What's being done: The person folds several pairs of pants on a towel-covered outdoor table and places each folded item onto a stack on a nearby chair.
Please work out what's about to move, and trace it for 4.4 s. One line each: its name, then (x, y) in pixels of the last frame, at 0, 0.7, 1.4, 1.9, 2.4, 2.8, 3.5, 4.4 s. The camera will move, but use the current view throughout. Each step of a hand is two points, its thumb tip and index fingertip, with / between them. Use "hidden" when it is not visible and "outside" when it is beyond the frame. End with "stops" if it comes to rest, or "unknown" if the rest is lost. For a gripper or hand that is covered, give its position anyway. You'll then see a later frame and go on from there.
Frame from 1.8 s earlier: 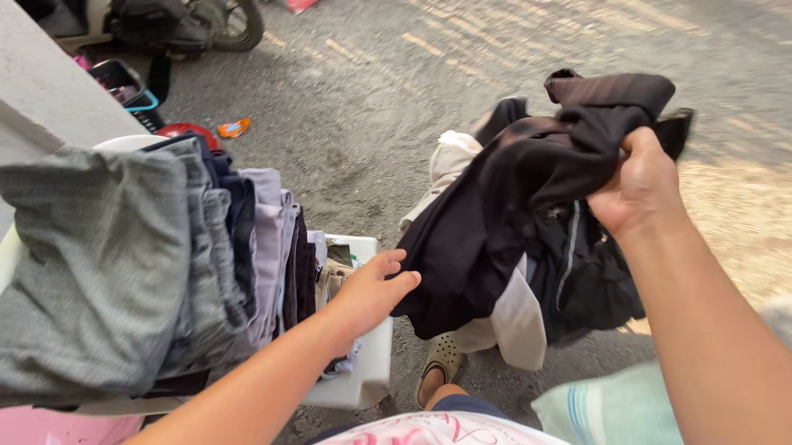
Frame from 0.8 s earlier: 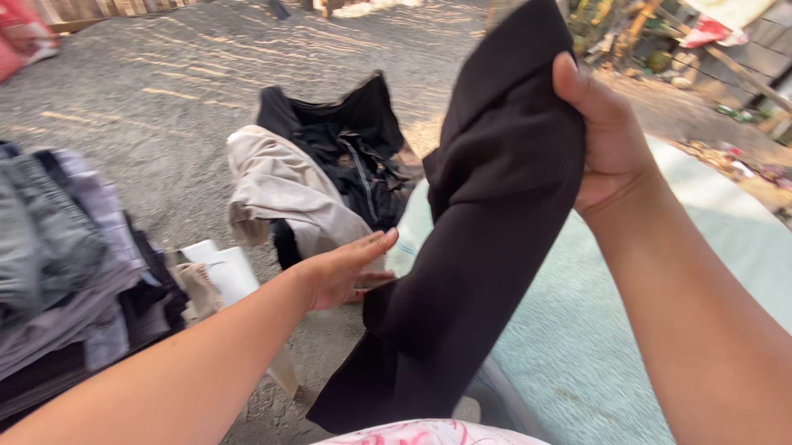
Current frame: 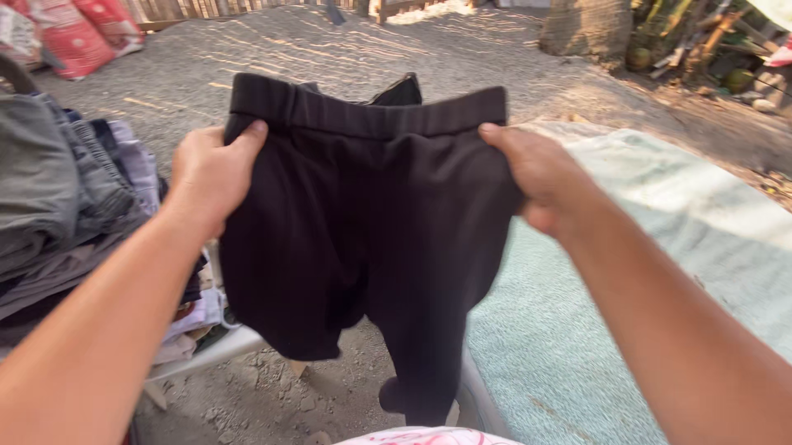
black elastic-waist pants: (365, 235) (360, 196) (650, 314) (666, 314) (666, 318) (664, 312) (686, 227) (658, 333)
left hand: (268, 124)/(265, 156) (375, 330)/(292, 289) (570, 291)/(558, 242) (517, 293)/(505, 299) (525, 269)/(519, 286) (449, 241)/(445, 253) (497, 137)/(492, 141) (421, 284)/(402, 254)
right hand: (483, 129)/(469, 140) (450, 98)/(431, 123) outside (628, 338)/(635, 309) (621, 376)/(602, 375) (708, 340)/(689, 335) outside (621, 294)/(625, 279)

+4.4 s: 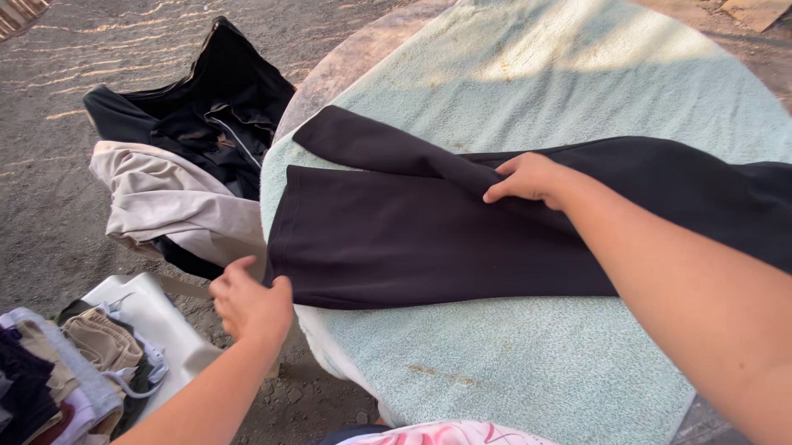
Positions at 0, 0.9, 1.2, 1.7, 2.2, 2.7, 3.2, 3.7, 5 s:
black elastic-waist pants: (520, 235) (495, 209) (541, 243) (551, 240) (551, 243) (561, 245) (555, 240) (451, 235) (453, 203)
left hand: (278, 284)/(244, 263) (286, 86)/(268, 93) (257, 246)/(262, 256) (298, 139)/(307, 145) (270, 297)/(280, 299) (258, 300)/(255, 313) (263, 273)/(271, 271) (234, 280)/(265, 269) (341, 84)/(318, 99)
right hand: (487, 200)/(496, 176) (569, 258)/(568, 245) (551, 318)/(552, 295) (608, 258)/(597, 267) (644, 276)/(631, 289) (665, 300)/(673, 316) outside (463, 132)/(473, 104) (562, 342)/(536, 368)

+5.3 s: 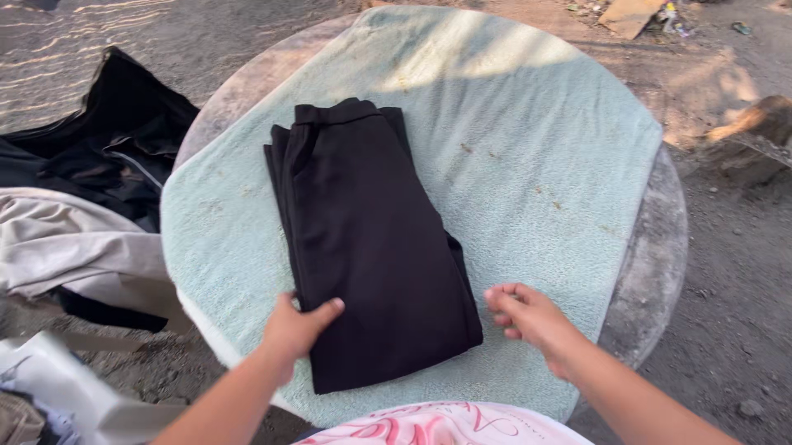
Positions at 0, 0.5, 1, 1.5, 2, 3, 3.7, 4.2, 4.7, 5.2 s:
black elastic-waist pants: (371, 245) (368, 256) (375, 259) (359, 198) (344, 210) (355, 281) (350, 293) (97, 401) outside outside
left hand: (341, 304)/(298, 295) (284, 374)/(291, 305) (310, 363)/(337, 329) (272, 160)/(305, 183) (281, 245)/(270, 230) (289, 300)/(267, 296) (283, 312)/(286, 303) outside unknown
right hand: (489, 293)/(489, 298) (477, 307)/(485, 274) (461, 300)/(439, 287) (429, 150)/(428, 175) (429, 226)/(435, 223) (423, 280)/(461, 257) (395, 294)/(397, 299) (159, 365)/(174, 379) outside outside

